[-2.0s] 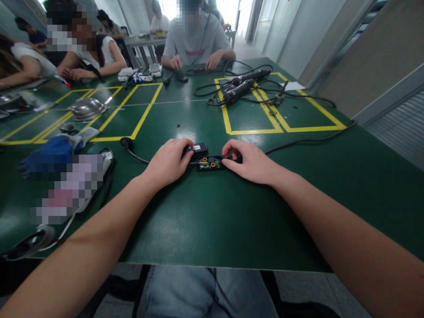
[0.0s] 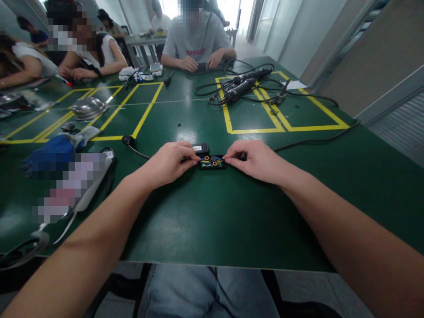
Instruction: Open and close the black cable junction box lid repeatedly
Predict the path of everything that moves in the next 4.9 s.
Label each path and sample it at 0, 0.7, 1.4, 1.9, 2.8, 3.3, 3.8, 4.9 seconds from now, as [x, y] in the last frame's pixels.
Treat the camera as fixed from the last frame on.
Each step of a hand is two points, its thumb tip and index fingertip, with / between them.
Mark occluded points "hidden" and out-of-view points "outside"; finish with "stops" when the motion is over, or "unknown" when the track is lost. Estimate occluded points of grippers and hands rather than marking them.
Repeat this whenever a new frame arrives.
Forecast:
black junction box lid with white label: [198, 148] [198, 150] [213, 158] stops
left hand: [196, 161]/[198, 165] [195, 150]/[201, 149] [210, 166]/[217, 158] [209, 166]/[216, 150] [210, 167]/[216, 155] stops
right hand: [224, 160]/[223, 163] [226, 163]/[223, 163] [229, 153]/[221, 154] [218, 156]/[215, 157] [215, 169]/[215, 159] stops

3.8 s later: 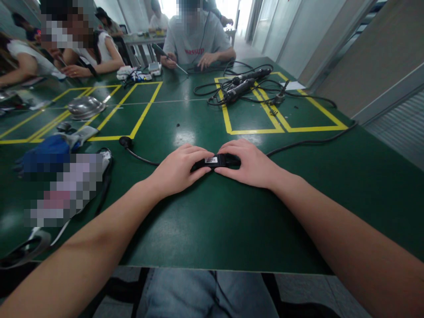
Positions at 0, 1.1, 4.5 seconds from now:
right hand: [214, 170]/[214, 160] [213, 170]/[214, 161] [200, 198]/[185, 180]

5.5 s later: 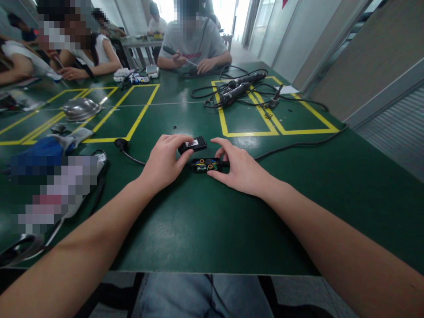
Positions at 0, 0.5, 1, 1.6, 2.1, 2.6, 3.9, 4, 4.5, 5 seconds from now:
left hand: [191, 151]/[194, 143] [187, 153]/[191, 149] [194, 166]/[192, 167] [196, 167]/[194, 167] [195, 166]/[195, 166] [196, 165]/[191, 169] [195, 164]/[194, 167] [196, 164]/[194, 167] [196, 164]/[198, 163] [201, 169]/[206, 166]
right hand: [210, 172]/[209, 143] [217, 168]/[217, 163] [219, 165]/[219, 165] [217, 165]/[217, 165] [220, 165]/[219, 165] [216, 164]/[218, 167] [219, 164]/[218, 166] [219, 164]/[218, 166] [217, 164]/[215, 166] [211, 170]/[209, 168]

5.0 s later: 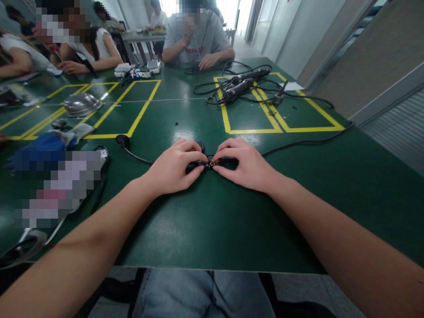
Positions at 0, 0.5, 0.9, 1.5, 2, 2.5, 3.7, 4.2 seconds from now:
black junction box lid with white label: [199, 147] [199, 147] [199, 147] [196, 151] [194, 153] [197, 144] [210, 158] [190, 146]
left hand: [203, 166]/[208, 163] [204, 167]/[210, 164] [205, 167]/[210, 165] [208, 163]/[209, 169] [200, 154]/[206, 152] [197, 152]/[202, 141] [208, 165]/[214, 152] [189, 150]/[190, 145]
right hand: [213, 167]/[211, 165] [211, 170]/[210, 166] [211, 170]/[211, 165] [210, 169]/[214, 167] [211, 170]/[215, 157] [211, 170]/[212, 140] [210, 168]/[211, 156] [217, 161]/[223, 156]

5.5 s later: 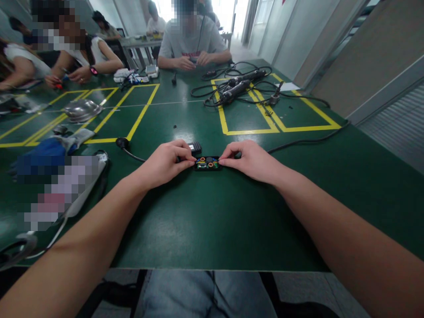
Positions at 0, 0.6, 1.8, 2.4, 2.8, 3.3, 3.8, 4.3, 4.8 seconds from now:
black junction box lid with white label: [191, 148] [191, 148] [191, 148] [192, 147] [208, 160] [209, 160] [209, 159] [205, 155] [186, 145]
left hand: [195, 162]/[195, 167] [194, 163]/[195, 167] [194, 162]/[192, 166] [193, 152]/[196, 141] [208, 167]/[214, 159] [208, 167]/[213, 157] [209, 167]/[213, 157] [204, 159]/[209, 151] [186, 149]/[186, 144]
right hand: [217, 162]/[220, 165] [217, 162]/[219, 164] [218, 162]/[220, 165] [220, 163]/[213, 147] [212, 168]/[210, 157] [212, 168]/[210, 160] [210, 168]/[210, 159] [211, 166]/[213, 144] [216, 160]/[216, 161]

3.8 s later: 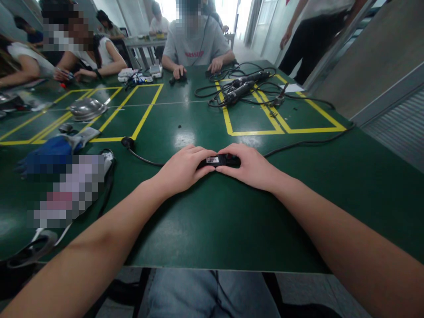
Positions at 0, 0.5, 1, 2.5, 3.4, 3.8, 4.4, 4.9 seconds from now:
black junction box lid with white label: [213, 160] [209, 156] [190, 146] [191, 146] [191, 146] [190, 148] [209, 160] [213, 160]
left hand: [214, 168]/[217, 158] [209, 160]/[213, 152] [190, 149]/[189, 145] [199, 164]/[197, 165] [198, 163]/[196, 168] [194, 153]/[195, 151] [209, 168]/[211, 155] [212, 169]/[215, 158]
right hand: [214, 168]/[214, 159] [215, 166]/[217, 144] [220, 161]/[220, 162] [222, 163]/[221, 163] [223, 163]/[223, 165] [221, 162]/[220, 164] [215, 169]/[215, 154] [217, 169]/[217, 159]

